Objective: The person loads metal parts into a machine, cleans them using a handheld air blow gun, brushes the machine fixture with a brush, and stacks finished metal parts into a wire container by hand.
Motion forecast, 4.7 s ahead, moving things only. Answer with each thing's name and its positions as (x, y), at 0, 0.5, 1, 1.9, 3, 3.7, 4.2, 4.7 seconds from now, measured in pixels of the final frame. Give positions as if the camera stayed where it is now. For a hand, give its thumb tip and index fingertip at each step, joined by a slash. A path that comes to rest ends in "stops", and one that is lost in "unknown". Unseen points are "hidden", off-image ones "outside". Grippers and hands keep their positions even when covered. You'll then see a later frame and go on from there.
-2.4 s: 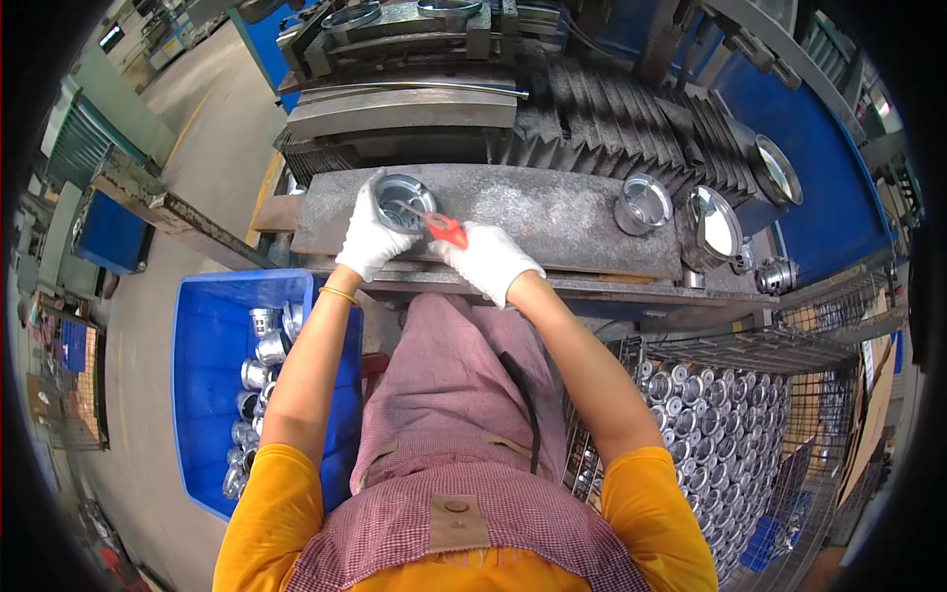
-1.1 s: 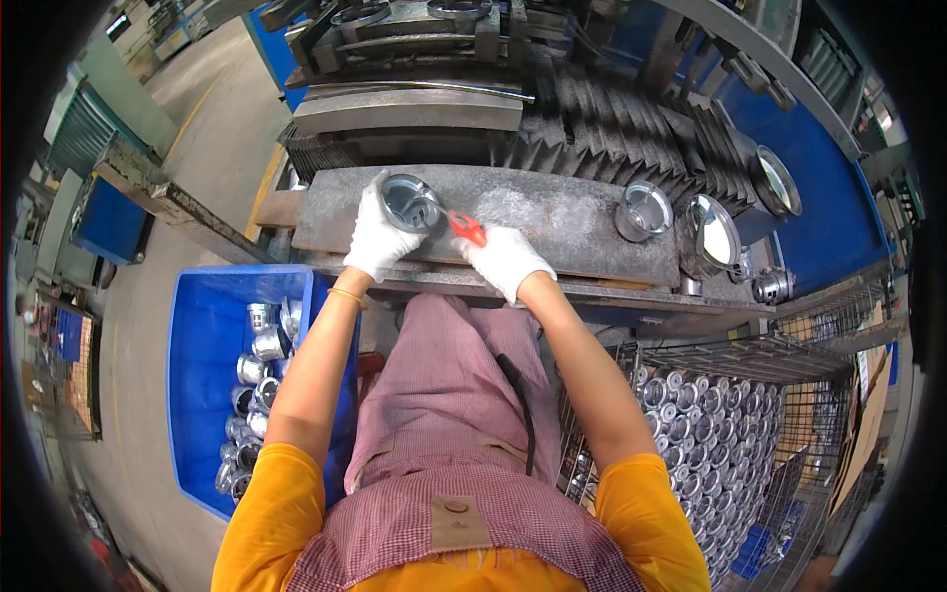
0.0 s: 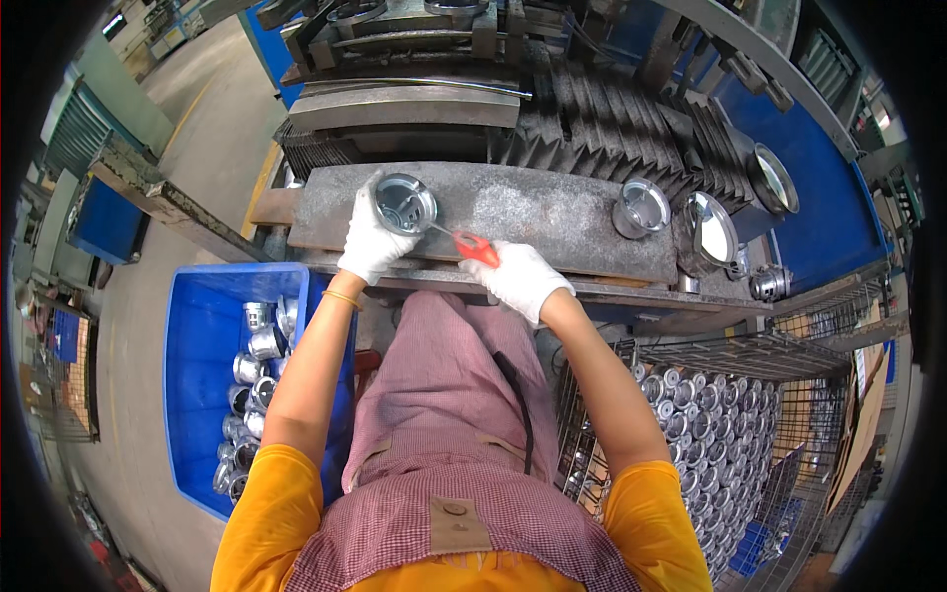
red air blow gun: (475, 249) (473, 249) (699, 288) (514, 245) (534, 239) (532, 233) (544, 260) (706, 275)
round metal part: (402, 206) (402, 205) (361, 196) stops
round metal part: (641, 209) (641, 209) (641, 209) (482, 202) (479, 205) (477, 204) (473, 205) (466, 208)
left hand: (424, 228)/(383, 178) (422, 227)/(382, 174) (576, 222)/(588, 183) (481, 216)/(461, 166) (478, 213)/(464, 173) (481, 227)/(459, 164) (475, 219)/(461, 174) (464, 236)/(455, 184)
right hand: (466, 266)/(486, 266) (464, 267)/(485, 267) (683, 290)/(674, 281) (504, 262)/(515, 263) (519, 252)/(531, 255) (520, 247)/(535, 249) (533, 277)/(542, 269) (686, 271)/(691, 266)

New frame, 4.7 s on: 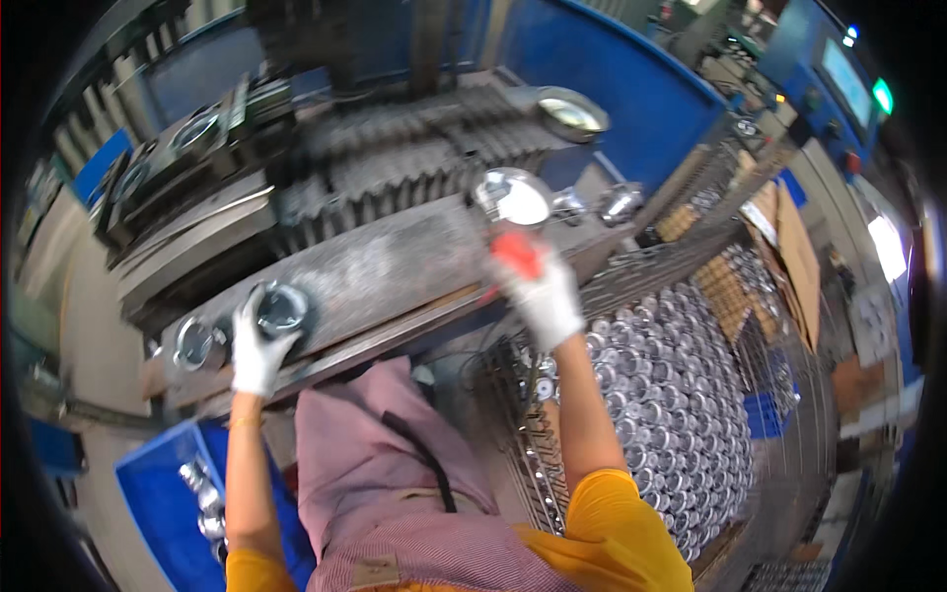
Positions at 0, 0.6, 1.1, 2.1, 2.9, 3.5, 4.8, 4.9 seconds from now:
red air blow gun: (516, 255) (704, 241) stops
round metal part: (280, 309) (259, 323) (257, 336) (257, 336) (257, 336) (257, 336) (253, 334) (246, 340)
small dark brush: (493, 197) (504, 187) (407, 2) (487, 4) (276, 90) (236, 165) (532, 196) (522, 197)
left hand: (296, 331)/(266, 291) (266, 357)/(257, 342) (255, 362)/(256, 348) (251, 370)/(253, 351) (256, 361)/(258, 341) (254, 366)/(258, 350) (244, 368)/(241, 345) (234, 374)/(234, 348)
right hand: (497, 260)/(509, 248) (512, 233)/(501, 201) outside (473, 6)/outside (270, 105)/(279, 97) (222, 174)/(233, 154) (547, 208)/(545, 200) (541, 216)/(537, 207)

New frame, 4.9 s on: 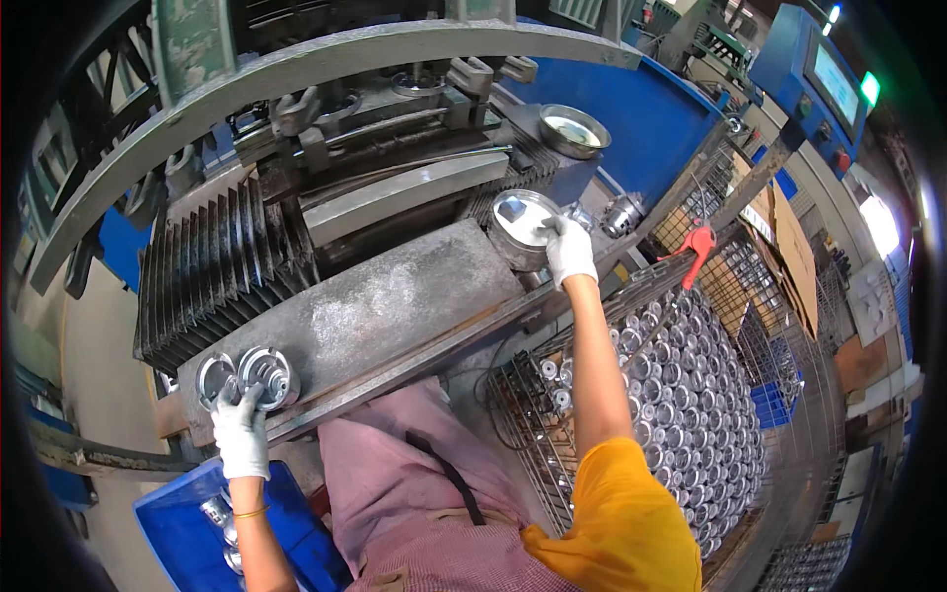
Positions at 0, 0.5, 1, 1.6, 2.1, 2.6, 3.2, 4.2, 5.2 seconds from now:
round metal part: (218, 380) (249, 357) (547, 446) (492, 434) (490, 441) (483, 438) (488, 436) (603, 461) (572, 459)
round metal part: (266, 377) (273, 378) (615, 423) (557, 427) (563, 430) (556, 426) (555, 429) (571, 427) (571, 427)
left hand: (256, 413)/(255, 387) (242, 390)/(246, 372) (537, 451)/(550, 410) (482, 446)/(493, 416) (478, 454)/(492, 429) (475, 454)/(490, 430) (478, 456)/(495, 433) (534, 457)/(536, 430) (405, 466)/(406, 452)
right hand: (548, 235)/(543, 227) (449, 335)/(481, 274) (610, 421)/(626, 410) (561, 411)/(576, 425) (557, 426)/(581, 419) (565, 420)/(565, 417) (562, 432)/(558, 421) (594, 457)/(599, 456) (558, 463)/(579, 452)

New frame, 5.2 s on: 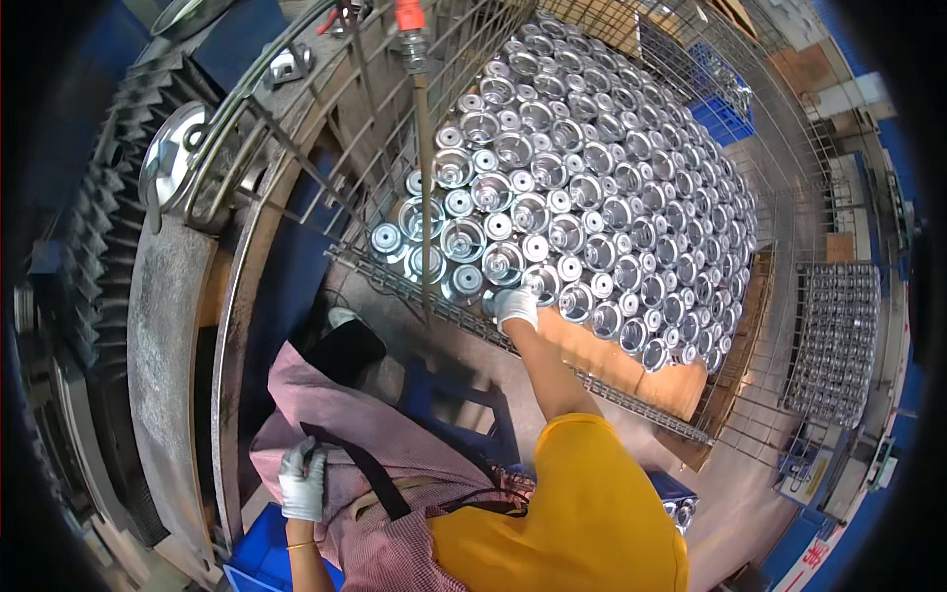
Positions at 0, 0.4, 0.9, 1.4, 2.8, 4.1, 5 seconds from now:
round metal part: hidden hidden hidden hidden hidden (127, 525) (125, 420)
round metal part: hidden hidden hidden hidden hidden (65, 423) (135, 263)
left hand: (321, 459)/(311, 445) (304, 468)/(295, 458) (302, 464)/(290, 451) (307, 471)/(294, 458) unknown
right hand: (490, 316)/(509, 285) (490, 308)/(508, 297) (461, 294)/(452, 289) (456, 289)/(439, 280) unknown

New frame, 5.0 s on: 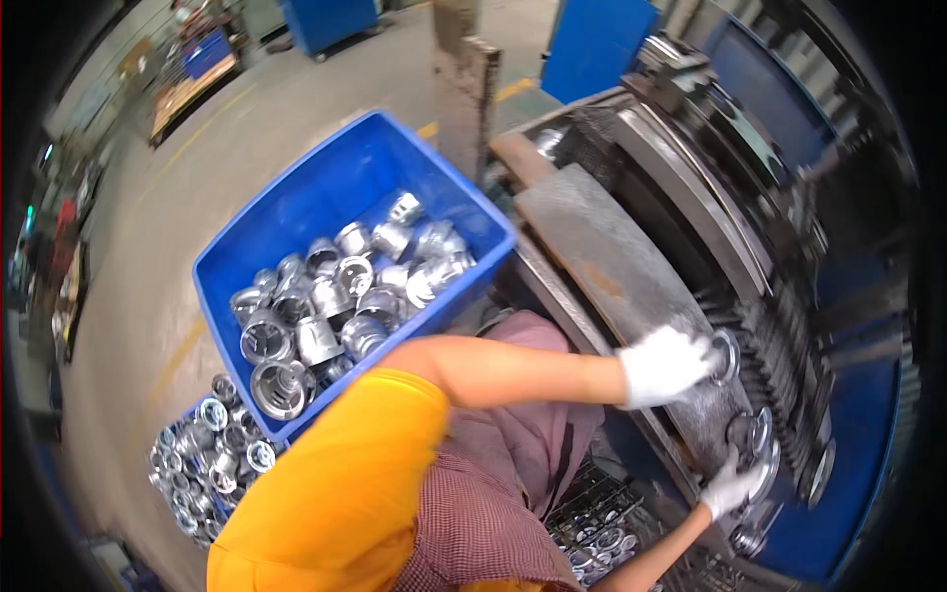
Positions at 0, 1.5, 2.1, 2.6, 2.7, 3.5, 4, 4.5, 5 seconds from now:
round metal part: hidden (240, 344) (567, 214) (599, 219) (590, 219) (713, 74) (710, 96) stops
round metal part: hidden (306, 326) (639, 267) (653, 272) (649, 276) (813, 195) (779, 167) stops
left hand: (695, 383)/(713, 357) (220, 338)/(223, 329) (533, 202)/(565, 178) (564, 221)/(593, 190) (547, 216)/(566, 211) (680, 88)/(688, 86) (671, 103)/(687, 100) (689, 111)/(690, 103) (684, 106)/(686, 103)
right hand: (743, 449)/(772, 446) (308, 343)/(313, 341) (657, 272)/(653, 280) (617, 294)/(633, 291) (628, 307)/(638, 302) (797, 225)/(803, 210) (771, 197)/(764, 191) stops

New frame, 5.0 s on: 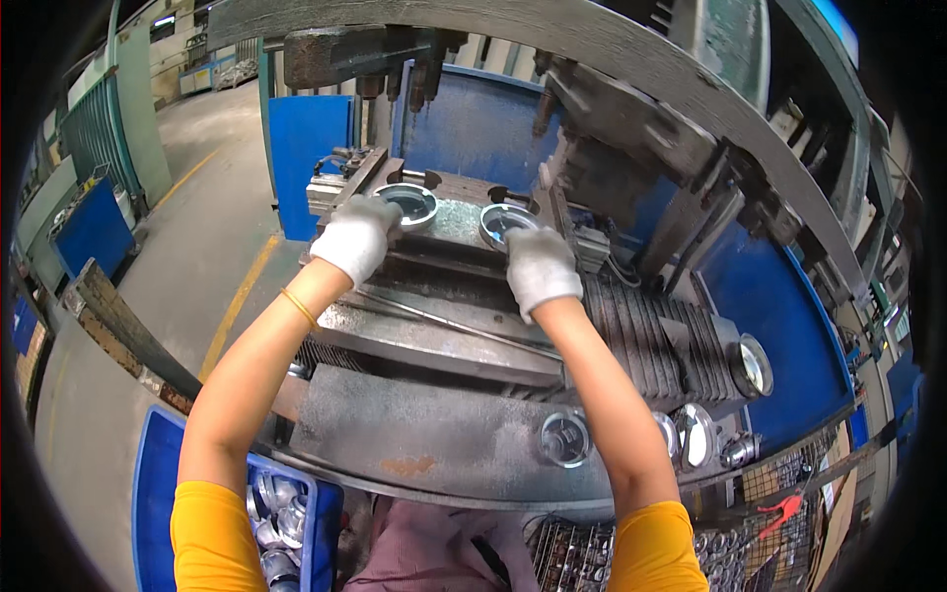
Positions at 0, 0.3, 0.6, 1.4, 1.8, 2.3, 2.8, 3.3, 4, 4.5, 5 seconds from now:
red air blow gun: (786, 509) (786, 509) (786, 509) (631, 503) (481, 472) (474, 472) (473, 474) (481, 459) (494, 469) (500, 488) (531, 495)
round metal part: (564, 438) (564, 438) (551, 427) (454, 442) (434, 430) (433, 434) (430, 433) (424, 420) (433, 427) (418, 424) (403, 420)
left hand: (385, 229)/(386, 222) (476, 292)/(477, 253) (545, 464)/(546, 420) (463, 454)/(435, 395) (451, 446)/(423, 388) (454, 452)/(423, 390) (444, 452)/(412, 388) (435, 432)/(401, 380) (439, 435)/(409, 387) unknown
right hand: (523, 251)/(517, 249) (594, 279)/(602, 260) (767, 479)/(782, 468) (630, 509)/(614, 502) (474, 490)/(484, 482) (470, 489)/(481, 484) (469, 493)/(479, 486) (474, 477)/(488, 469) (487, 488)/(497, 481) (494, 504)/(506, 495) (518, 511)/(515, 498)

